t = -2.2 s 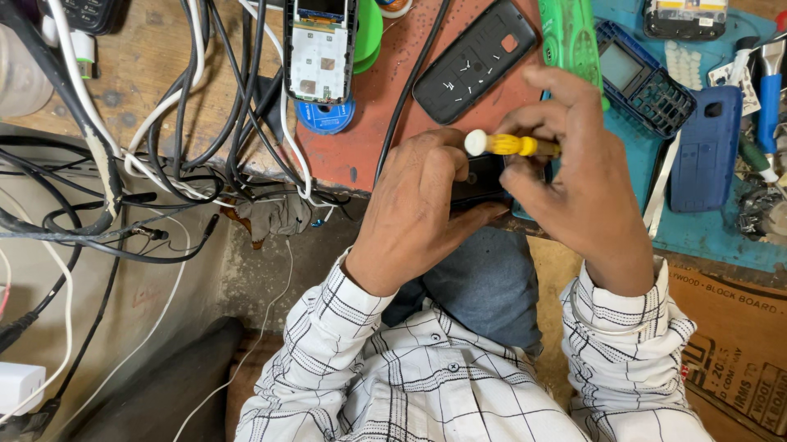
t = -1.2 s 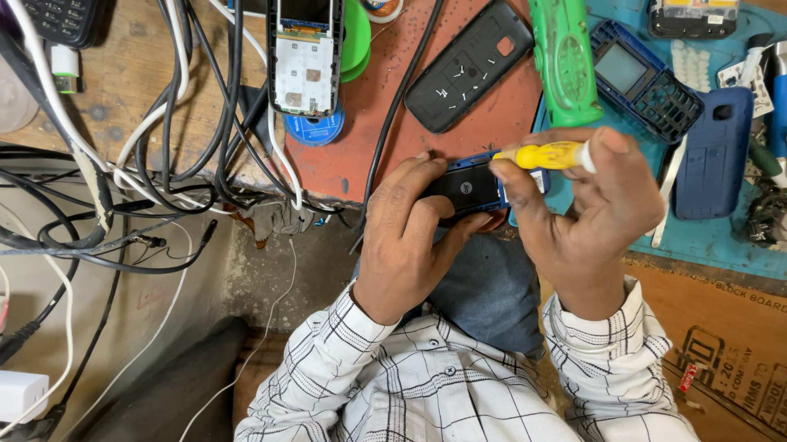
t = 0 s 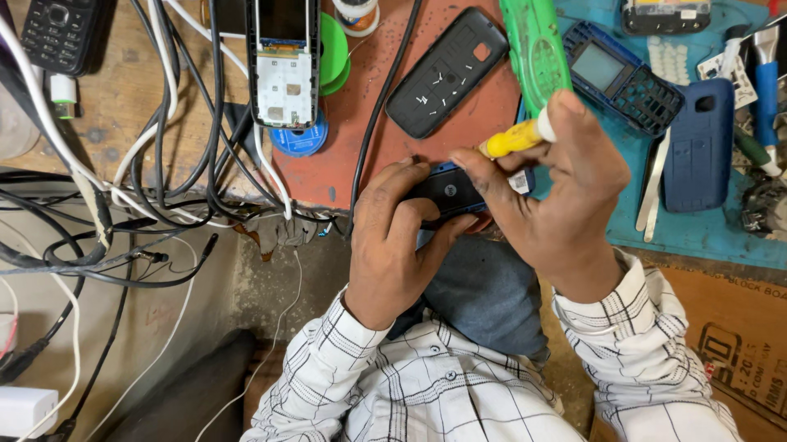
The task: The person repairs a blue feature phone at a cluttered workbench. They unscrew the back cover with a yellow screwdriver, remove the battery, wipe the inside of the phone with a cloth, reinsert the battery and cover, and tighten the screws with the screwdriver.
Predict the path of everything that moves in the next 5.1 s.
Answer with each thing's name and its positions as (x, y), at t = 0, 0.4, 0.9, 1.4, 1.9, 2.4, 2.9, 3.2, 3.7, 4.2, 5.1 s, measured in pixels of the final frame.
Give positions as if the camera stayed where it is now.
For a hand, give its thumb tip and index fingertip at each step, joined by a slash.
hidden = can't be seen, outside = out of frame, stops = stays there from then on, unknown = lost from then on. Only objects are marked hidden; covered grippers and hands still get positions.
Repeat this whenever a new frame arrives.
yellow screwdriver with white cap: (509, 141) (490, 143) (514, 133) (494, 144) (503, 139) (498, 71) (426, 88) (428, 96) (476, 54) (440, 99) (521, 212)
blue feature phone with open back: (462, 189) (463, 191) (463, 190) (463, 190) (465, 189) (468, 187) (463, 189) (464, 185) (476, 182) (473, 186) (478, 165)
left hand: (464, 223)/(430, 211) (468, 223)/(430, 213) (467, 224)/(430, 212) (468, 225)/(431, 213) (472, 221)/(432, 212) (473, 222)/(435, 211) (473, 219)/(441, 203) (465, 219)/(446, 198) (476, 221)/(445, 200) (477, 223)/(446, 202) (472, 206)/(454, 170)
right hand: (478, 161)/(539, 90) (475, 165)/(533, 93) (483, 160)/(589, 86) (470, 169)/(524, 91) (478, 158)/(555, 71) (483, 107)/outside (464, 86)/(435, 1) (445, 85)/(416, 6) (481, 61)/(486, 13) (459, 79)/outside (509, 183)/(515, 150)

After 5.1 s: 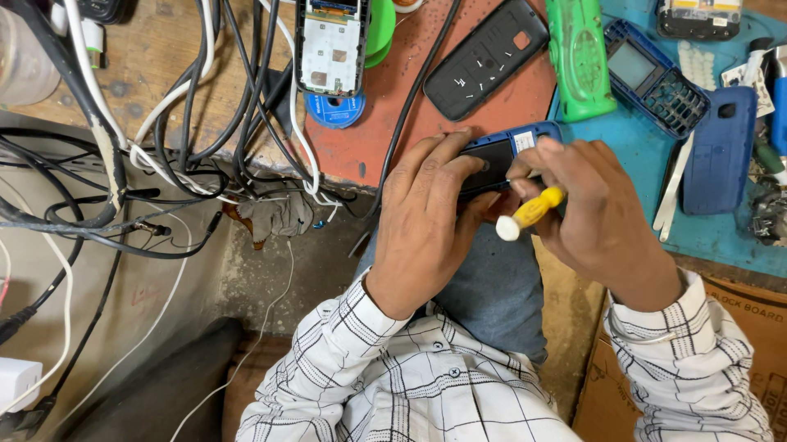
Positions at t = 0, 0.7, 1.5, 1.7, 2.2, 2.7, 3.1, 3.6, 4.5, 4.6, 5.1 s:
yellow screwdriver with white cap: (539, 206) (507, 226) (609, 185) (596, 185) (562, 201) (558, 180) (549, 171) (543, 180) (540, 182) (555, 190) (588, 130)
left hand: (487, 199)/(475, 161) (485, 203)/(473, 156) (490, 195)/(473, 147) (491, 197)/(475, 146) (494, 195)/(475, 145) (506, 198)/(472, 140) (508, 196)/(472, 141) (503, 199)/(468, 142) (503, 198)/(469, 140) (501, 199)/(469, 141) (507, 195)/(471, 143)
right hand: (525, 180)/(544, 141) (528, 186)/(518, 185) (587, 195)/(708, 178) (574, 192)/(670, 186) (535, 210)/(626, 176) (520, 190)/(619, 148) (522, 196)/(601, 137) (525, 198)/(600, 143) (527, 198)/(600, 154) (529, 198)/(604, 158) (550, 129)/(587, 95)

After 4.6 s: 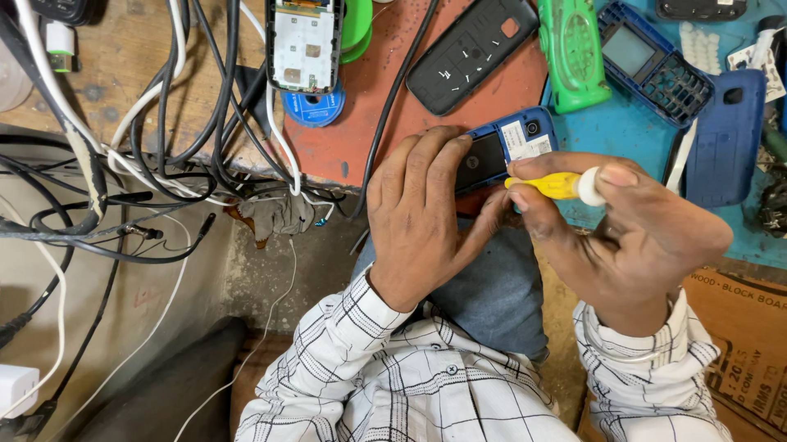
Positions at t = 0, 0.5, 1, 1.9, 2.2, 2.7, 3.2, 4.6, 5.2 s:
yellow screwdriver with white cap: (550, 185) (583, 121) (477, 71) (626, 114) (620, 138) (574, 118) (595, 108) (612, 92) (607, 99)
blue feature phone with open back: (489, 155) (492, 156) (486, 170) (499, 173) (519, 190) (523, 179) (528, 183) (519, 181) (518, 183)
left hand: (498, 194)/(462, 136) (504, 190)/(464, 137) (501, 189)/(469, 141) (516, 224)/(471, 185) (533, 265)/(530, 232) (540, 249)/(550, 234) (540, 248)/(552, 233) (541, 251)/(542, 237) (541, 254)/(544, 240)
right hand: (524, 193)/(599, 151) (543, 121)/(582, 83) (464, 77)/(490, 63) (577, 93)/(609, 92) (566, 125)/(611, 113) (526, 118)/(568, 105) (556, 103)/(592, 95) (568, 125)/(711, 102) (557, 138)/(697, 104)

